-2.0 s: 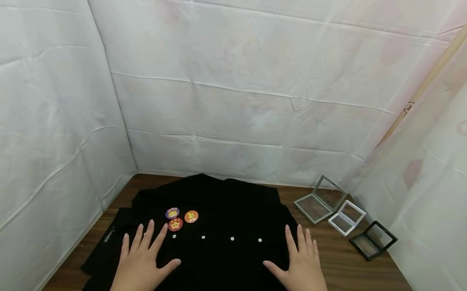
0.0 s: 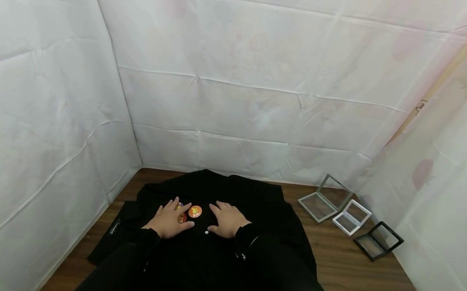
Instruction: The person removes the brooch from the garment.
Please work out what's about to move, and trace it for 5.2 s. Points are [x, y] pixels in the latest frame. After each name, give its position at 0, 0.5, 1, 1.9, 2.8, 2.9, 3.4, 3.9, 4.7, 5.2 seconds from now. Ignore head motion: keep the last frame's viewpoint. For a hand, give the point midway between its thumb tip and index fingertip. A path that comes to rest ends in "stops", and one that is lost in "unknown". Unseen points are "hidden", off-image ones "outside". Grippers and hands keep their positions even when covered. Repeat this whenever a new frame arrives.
right hand: [207, 218] [205, 215] [199, 217] [195, 219] [195, 212] [195, 211] [198, 208] [197, 204] [194, 213] [193, 217]

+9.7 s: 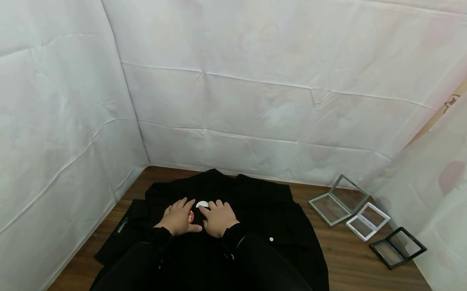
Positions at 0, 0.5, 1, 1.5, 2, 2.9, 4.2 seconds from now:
round orange pin brooch: [202, 205] [200, 203] [200, 207] [199, 207] [195, 208] [191, 206] [207, 192]
right hand: [198, 216] [199, 207] [201, 208] [199, 208] [196, 209] [192, 206] [208, 193]

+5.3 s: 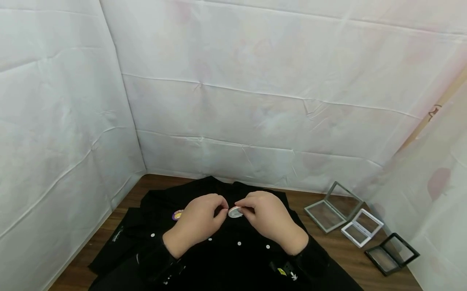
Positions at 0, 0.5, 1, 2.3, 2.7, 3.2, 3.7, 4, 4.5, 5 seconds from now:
round orange pin brooch: [236, 212] [238, 216] [239, 210] [242, 205] [242, 205] [241, 206] [240, 207] [242, 208] [240, 212] [242, 216]
left hand: [226, 213] [231, 219] [233, 214] [237, 212] [236, 212] [235, 212] [234, 213] [236, 213] [235, 215] [236, 218]

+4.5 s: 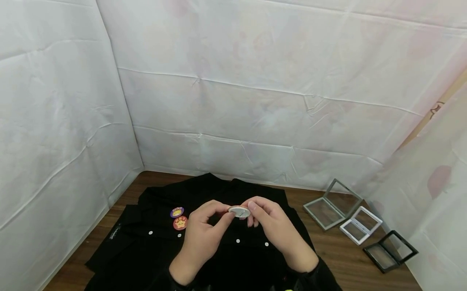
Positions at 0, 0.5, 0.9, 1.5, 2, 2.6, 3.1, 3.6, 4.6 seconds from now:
round orange pin brooch: [239, 211] [242, 215] [240, 217] [240, 215] [238, 214] [246, 220] [247, 222] [265, 222] [310, 205]
left hand: [234, 214] [235, 217] [234, 218] [232, 221] [225, 246] [190, 245] unknown
right hand: [242, 210] [237, 217] [234, 222] [235, 219] [231, 219] [237, 224] [239, 226] [259, 225] [307, 208]

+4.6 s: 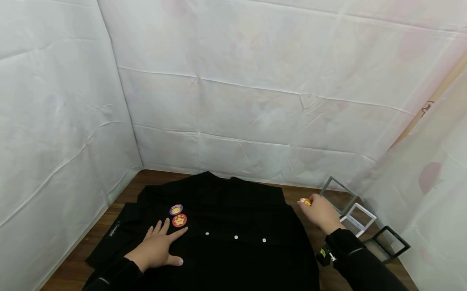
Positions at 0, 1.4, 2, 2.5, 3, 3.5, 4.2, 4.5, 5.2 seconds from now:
round orange pin brooch: [306, 202] [319, 207] stops
right hand: [304, 205] [321, 209] [321, 208] [321, 208] [321, 209] [316, 202] [259, 200] [229, 210] [192, 225]

